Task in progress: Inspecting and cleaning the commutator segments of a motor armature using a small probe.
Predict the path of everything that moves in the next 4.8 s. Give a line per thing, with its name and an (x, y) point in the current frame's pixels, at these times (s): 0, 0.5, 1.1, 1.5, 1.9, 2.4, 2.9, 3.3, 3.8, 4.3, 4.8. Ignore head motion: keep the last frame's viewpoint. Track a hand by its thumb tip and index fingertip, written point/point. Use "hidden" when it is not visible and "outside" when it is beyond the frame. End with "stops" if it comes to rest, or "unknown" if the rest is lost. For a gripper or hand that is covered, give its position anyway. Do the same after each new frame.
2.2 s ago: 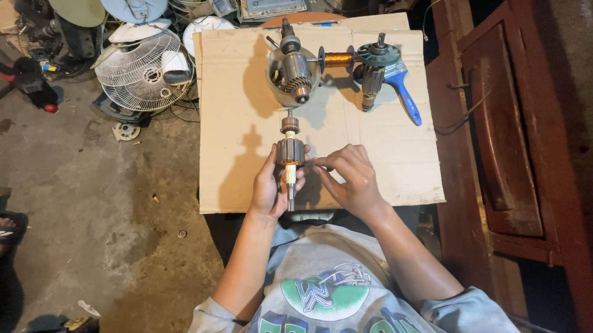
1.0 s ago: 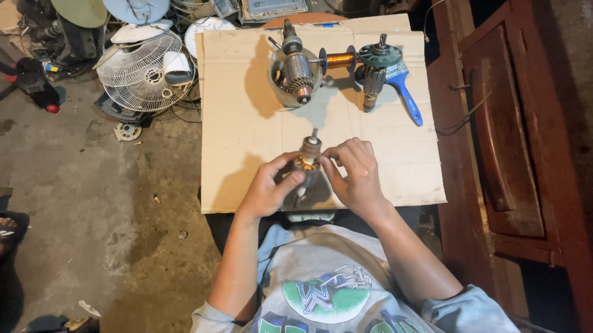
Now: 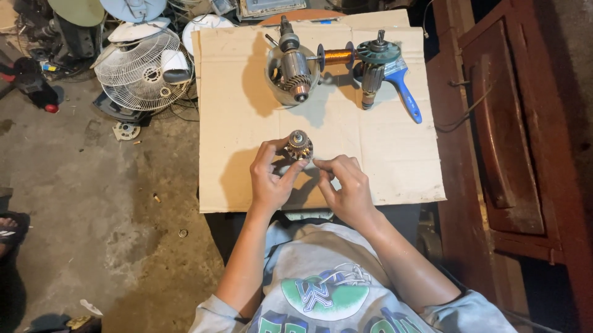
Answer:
motor armature with cream-sleeved shaft: (297, 150) (294, 146) (284, 148) (286, 151) (292, 154) (294, 172) (309, 165) (303, 155) (305, 149) (296, 144) (288, 145)
left hand: (309, 160)/(293, 139) (302, 153)/(285, 135) (271, 146)/(277, 138) (267, 148)/(283, 150) (273, 147)/(290, 157) (278, 156)/(300, 167) (311, 177)/(309, 152) (311, 167)/(300, 139) (313, 160)/(300, 135) (303, 153)/(291, 132) (273, 144)/(284, 141)
right hand: (323, 170)/(314, 163) (315, 168)/(307, 166) (300, 175)/(295, 170) (307, 172)/(305, 165) (316, 159)/(313, 158) (317, 162)/(314, 158) (322, 155)/(322, 157) (317, 164)/(313, 159) (322, 170)/(317, 163) (312, 168)/(308, 167) (297, 181)/(297, 168)

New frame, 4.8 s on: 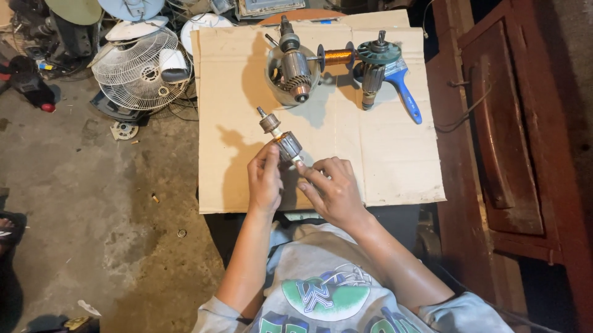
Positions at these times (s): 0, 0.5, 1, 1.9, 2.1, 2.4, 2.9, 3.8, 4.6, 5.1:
motor armature with cream-sleeved shaft: (288, 146) (293, 152) (298, 160) (315, 163) (309, 157) (308, 152) (310, 149) (306, 153) (303, 150) (305, 145)
left hand: (273, 145)/(284, 142) (273, 142)/(296, 148) (279, 143)/(308, 154) (317, 179)/(314, 148) (315, 170)/(306, 141) (313, 166)/(303, 141) (311, 158)/(301, 136) (309, 166)/(296, 141) (303, 162)/(292, 140) (308, 157)/(296, 135)
right hand: (297, 182)/(297, 169) (312, 171)/(310, 165) (319, 163)/(318, 160) (329, 159)/(325, 158) (322, 166)/(319, 165) (321, 171)/(318, 169) (321, 173)/(318, 175) (327, 182)/(320, 178) (329, 184)/(320, 175) (327, 178)/(316, 168)

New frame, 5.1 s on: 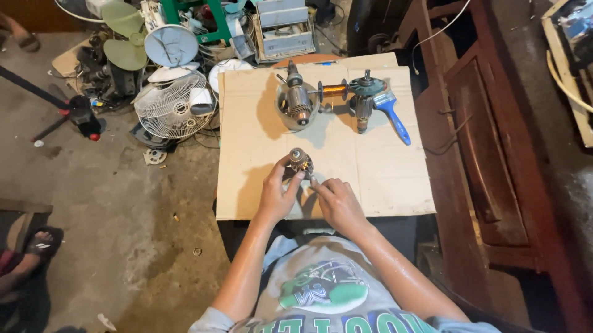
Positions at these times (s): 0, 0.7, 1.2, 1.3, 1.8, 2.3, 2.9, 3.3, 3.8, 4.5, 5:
motor armature with cream-sleeved shaft: (300, 164) (306, 155) (302, 167) (302, 168) (299, 170) (297, 172) (306, 174) (310, 175) (303, 174) (301, 181) (305, 183)
left hand: (303, 174)/(293, 155) (303, 163)/(303, 145) (292, 169)/(312, 156) (291, 170)/(311, 157) (289, 169)/(311, 161) (288, 166)/(309, 164) (298, 169)/(312, 166) (300, 167)/(315, 169) (295, 166)/(305, 159) (288, 179)/(307, 165) (296, 180)/(314, 177)
right hand: (320, 193)/(310, 184) (314, 182)/(312, 179) (316, 180)/(316, 179) (315, 180)/(316, 178) (318, 175)/(316, 172) (316, 179)/(319, 179) (315, 177)/(315, 178) (319, 177)/(320, 175) (324, 178)/(328, 177) (322, 180)/(326, 178) (320, 182)/(321, 180)

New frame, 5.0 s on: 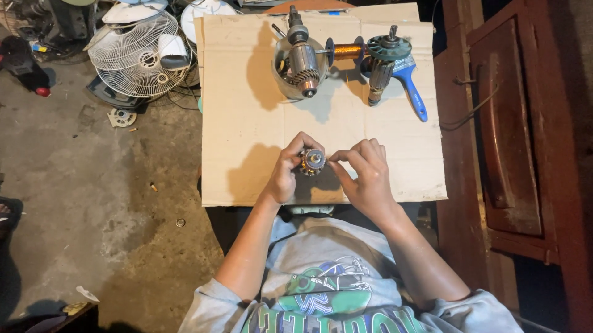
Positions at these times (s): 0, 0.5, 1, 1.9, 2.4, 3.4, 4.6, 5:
motor armature with cream-sleeved shaft: (311, 162) (305, 161) (300, 161) (306, 159) (313, 162) (292, 148) (290, 145) (284, 141)
left hand: (302, 159)/(321, 154) (294, 141)/(319, 156) (287, 138)/(315, 156) (292, 143)/(319, 156) (303, 170)/(326, 152) (291, 158)/(299, 132) (294, 157)/(286, 135) (291, 152)/(280, 131)
right hand: (329, 160)/(331, 158) (327, 162)/(330, 160) (325, 161)/(330, 160) (327, 163)/(330, 162) (328, 162)/(326, 159) (304, 179)/(300, 161) (305, 169)/(300, 166) (301, 168)/(298, 165)

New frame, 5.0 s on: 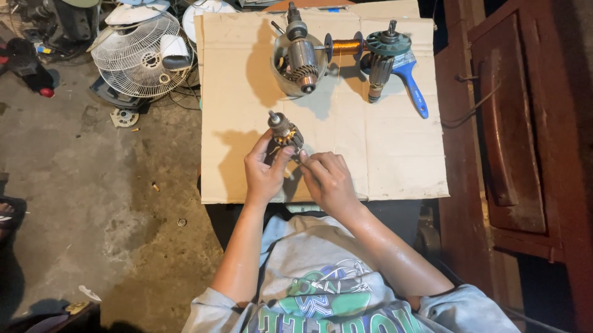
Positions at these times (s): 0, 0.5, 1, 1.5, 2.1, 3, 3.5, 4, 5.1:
motor armature with cream-sleeved shaft: (286, 138) (295, 141) (297, 144) (302, 158) (315, 154) (301, 145) (299, 145) (298, 145) (316, 159)
left hand: (293, 149)/(281, 128) (279, 134)/(293, 140) (280, 139)/(305, 139) (287, 144)/(313, 154) (315, 171)/(314, 142) (310, 160)/(296, 133) (299, 156)/(292, 136) (285, 138)/(296, 144) (311, 170)/(316, 147)
right hand: (303, 165)/(300, 162) (313, 166)/(311, 163) (321, 158)/(321, 153) (321, 153)/(325, 149) (331, 151)/(328, 152) (322, 170)/(318, 167) (308, 174)/(309, 166) (317, 168)/(315, 162) (331, 152)/(331, 152)

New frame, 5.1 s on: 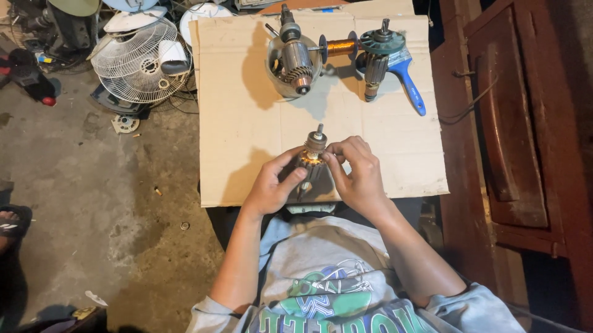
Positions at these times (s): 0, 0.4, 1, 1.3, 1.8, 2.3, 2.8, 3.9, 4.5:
motor armature with cream-sleeved shaft: (311, 161) (307, 149) (299, 146) (294, 147) (294, 150) (298, 160) (296, 161) (299, 169) (306, 153)
left hand: (306, 172)/(311, 150) (310, 164)/(299, 134) (300, 157)/(289, 136) (281, 149)/(289, 136) (275, 145)/(302, 146) (279, 149)/(311, 155) (276, 147)/(306, 156) (282, 155)/(305, 173) (312, 166)/(303, 137)
right hand: (325, 154)/(326, 154) (321, 162)/(318, 157) (314, 174)/(310, 168) (309, 179)/(310, 178) (324, 160)/(322, 158) (323, 156)/(324, 155) (318, 165)/(331, 165) (322, 160)/(330, 158) (322, 163)/(317, 157)

